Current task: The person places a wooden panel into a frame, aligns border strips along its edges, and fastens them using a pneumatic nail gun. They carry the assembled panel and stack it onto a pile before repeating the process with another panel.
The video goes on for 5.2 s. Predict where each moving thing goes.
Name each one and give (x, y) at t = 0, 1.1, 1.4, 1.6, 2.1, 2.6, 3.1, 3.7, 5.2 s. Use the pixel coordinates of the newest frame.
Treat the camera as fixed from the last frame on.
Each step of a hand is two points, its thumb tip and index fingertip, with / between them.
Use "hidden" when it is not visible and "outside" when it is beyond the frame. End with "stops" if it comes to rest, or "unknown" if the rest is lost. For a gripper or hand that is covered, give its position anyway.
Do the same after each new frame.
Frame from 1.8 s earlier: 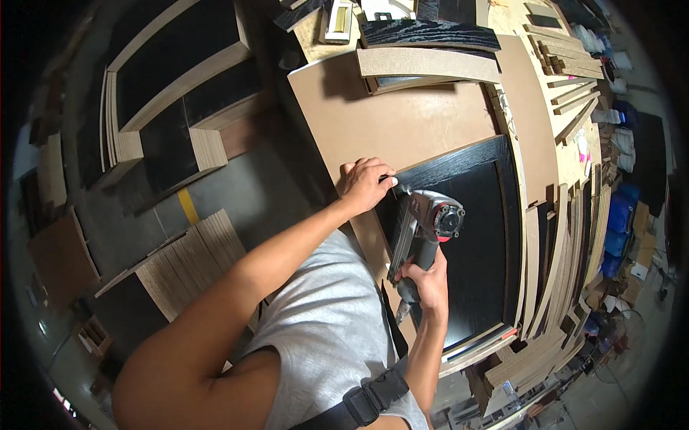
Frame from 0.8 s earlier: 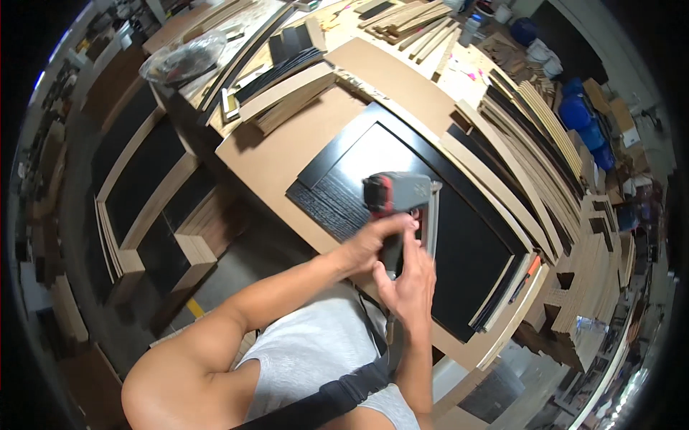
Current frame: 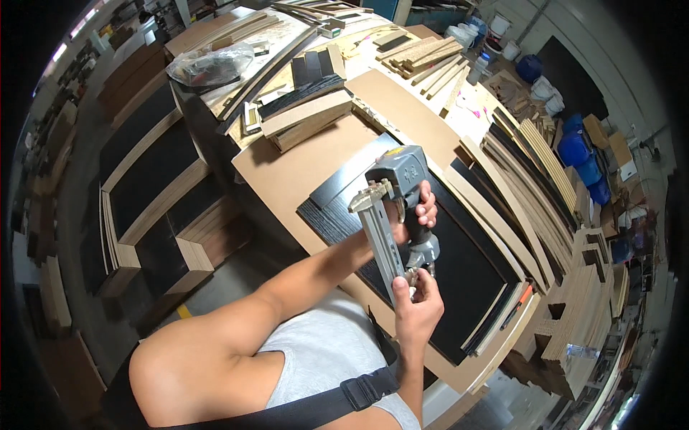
grey and red pneumatic nail gun: (398, 210) (407, 209) (402, 215) (392, 211) (409, 215) (473, 334) (496, 363) (495, 362) (491, 365)
long black border strip with tan back: (514, 210) (514, 210) (514, 210) (514, 210) (514, 210) (514, 210) (514, 210) (512, 222) (365, 297)
left hand: (391, 185)/(419, 199) (402, 178)/(433, 197) (405, 195)/(425, 206) (389, 196)/(408, 206) (422, 228)/(415, 228) (459, 268)/(459, 265) (485, 223)/(484, 203) (484, 201)/(494, 189) (303, 220)/(284, 199)
right hand: (396, 280)/(416, 272) (385, 325)/(453, 270) (393, 313)/(457, 264) (393, 271)/(428, 250) (391, 258)/(431, 231) (446, 353)/(456, 347) (478, 373)/(493, 371) (473, 363)/(487, 369) (451, 362)/(462, 367)

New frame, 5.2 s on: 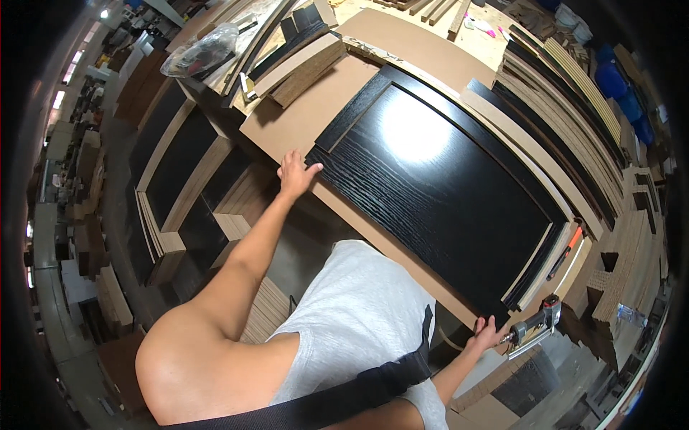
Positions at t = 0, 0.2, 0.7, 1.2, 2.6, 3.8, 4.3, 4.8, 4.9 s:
grey and red pneumatic nail gun: (535, 325) (535, 325) (535, 325) (535, 325) (541, 321) (512, 334) (486, 313) (468, 294) (466, 292)
long black border strip with tan back: (393, 241) (401, 235) (404, 233) (402, 233) (407, 239) (401, 237) (399, 235) (393, 233) (393, 233)
left hand: (320, 166)/(298, 149) (322, 157)/(311, 148) (317, 153)/(307, 147) (318, 154)/(306, 146) (452, 290)/(473, 274) (454, 289)/(474, 274) (417, 257)/(439, 233) (410, 250)/(430, 227) (409, 250)/(430, 226)
right hand: (494, 317)/(506, 323) (493, 310)/(505, 315) (492, 309)/(497, 312) (495, 310)/(498, 314) (518, 325)/(537, 327) (487, 351)/(492, 337) (465, 332)/(469, 318) (452, 318)/(456, 305) (450, 317)/(455, 303)

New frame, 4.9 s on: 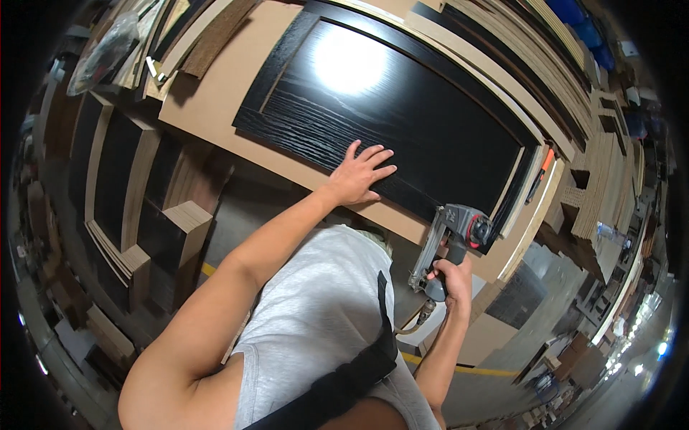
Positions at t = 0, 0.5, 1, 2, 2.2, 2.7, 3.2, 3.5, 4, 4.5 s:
grey and red pneumatic nail gun: (454, 243) (397, 205) (381, 195) (293, 141) (260, 123) (243, 117) (333, 148) (457, 223) (520, 250) (523, 235)
long black border strip with tan back: (353, 181) (352, 175) (344, 176) (355, 182) (365, 183) (365, 176) (360, 178) (360, 178) (367, 186) (367, 191)
left hand: (377, 198)/(395, 168) (322, 169)/(334, 133) (254, 128)/(246, 118) (262, 129)/(258, 122) (264, 129)/(260, 121) (265, 127)/(261, 120) (265, 124)/(260, 119) (254, 115)/(246, 120) (236, 116)/(233, 120) (216, 97)/(215, 126)
right hand: (438, 264)/(439, 247) (391, 237)/(391, 221) (378, 231)/(381, 206) (311, 182)/(312, 164) (284, 161)/(284, 147) (272, 147)/(274, 138) (349, 189)/(350, 172) (440, 243)/(449, 232) (502, 264)/(514, 256) (502, 244)/(517, 242)

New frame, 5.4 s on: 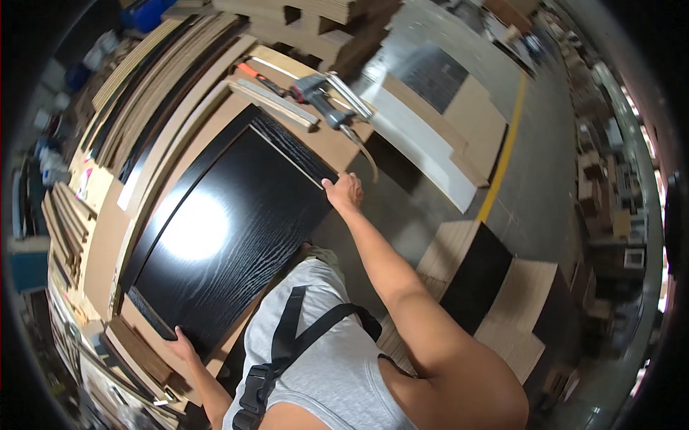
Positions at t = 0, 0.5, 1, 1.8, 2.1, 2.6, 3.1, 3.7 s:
black wood-grain panel with border: (228, 226) (258, 257) (255, 258) (267, 265) (272, 265) (331, 243) (399, 257) (434, 180)
long black border strip with tan back: (274, 282) (287, 313) (285, 308) (294, 315) (301, 310) (350, 316) hidden hidden
left hand: (177, 325)/(161, 332) (172, 325)/(157, 332) (153, 312)/(157, 316) (157, 318)/(163, 318) (159, 319)/(164, 323) (173, 293)/(178, 280) (265, 160)/(265, 143) (454, 61)/(461, 66)
right hand: (325, 182)/(339, 179) (364, 254)/(381, 253) (365, 258)/(370, 260) (379, 265)/(375, 271) (386, 265)/(384, 273) (445, 290)/(425, 285) (449, 319)/(458, 305) (448, 271)/(460, 278)

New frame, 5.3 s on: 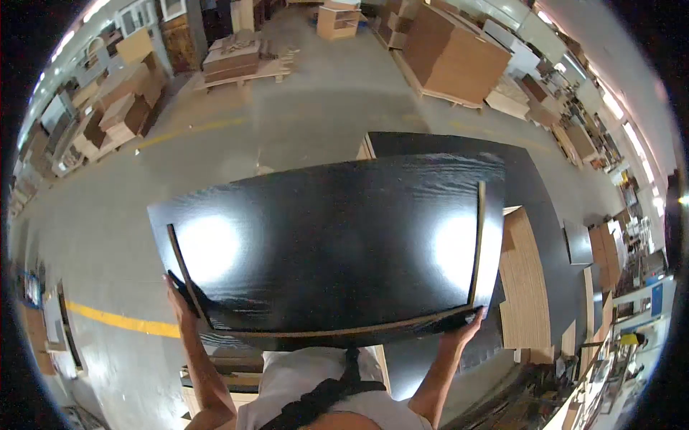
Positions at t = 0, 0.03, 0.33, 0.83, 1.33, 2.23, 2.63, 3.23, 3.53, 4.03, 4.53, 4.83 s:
black wood-grain panel with border: (334, 249) (332, 237) (358, 201) (405, 172) (438, 166) (438, 164) (435, 173) (440, 178) (442, 179) (451, 174) (451, 171) (447, 169)
long black border strip with tan back: (339, 339) (338, 328) (364, 264) (406, 217) (450, 201) (460, 207) (465, 213) (473, 221) (472, 220) (471, 215) (473, 208) (467, 207)
left hand: (164, 277)/(180, 274) (168, 265)/(186, 265) (208, 211)/(210, 220) (263, 177)/(259, 191) (343, 178)/(334, 193) (352, 155)/(362, 144) (349, 161)/(365, 152) (353, 165)/(371, 152) (357, 162)/(370, 153) (361, 161)/(365, 153) (365, 156)/(366, 149) (364, 152)/(364, 147)
right hand: (487, 310)/(471, 296) (484, 303)/(468, 293) (473, 263)/(464, 267) (494, 223)/(485, 226) (498, 210)/(495, 215) (392, 238)/(409, 257) (362, 244)/(411, 265) (374, 268)/(414, 272) (377, 267)/(414, 271) (380, 263)/(413, 268) (390, 252)/(416, 261) (389, 249)/(412, 260)

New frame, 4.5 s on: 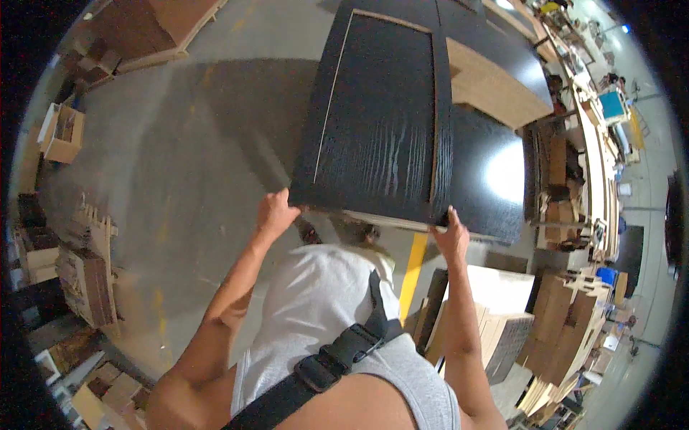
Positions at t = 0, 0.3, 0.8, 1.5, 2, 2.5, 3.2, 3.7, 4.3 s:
black wood-grain panel with border: (379, 107) (378, 112) (378, 109) (392, 107) (394, 106) (387, 105) (400, 107) stops
left hand: (300, 207)/(287, 200) (296, 209)/(286, 204) (299, 214)/(289, 198) (260, 198)/(296, 195) (308, 202)/(321, 199) (316, 200)/(325, 200) (335, 203)/(329, 205) (416, 253)/(404, 251) (504, 271)/(497, 265)
right hand: (430, 228)/(450, 206) (430, 230)/(448, 210) (432, 231)/(449, 212) (494, 241)/(494, 245) (451, 141)/(458, 129) (452, 201)/(469, 192) (378, 337)/(373, 340) (440, 327)/(436, 326) (456, 335)/(451, 334)

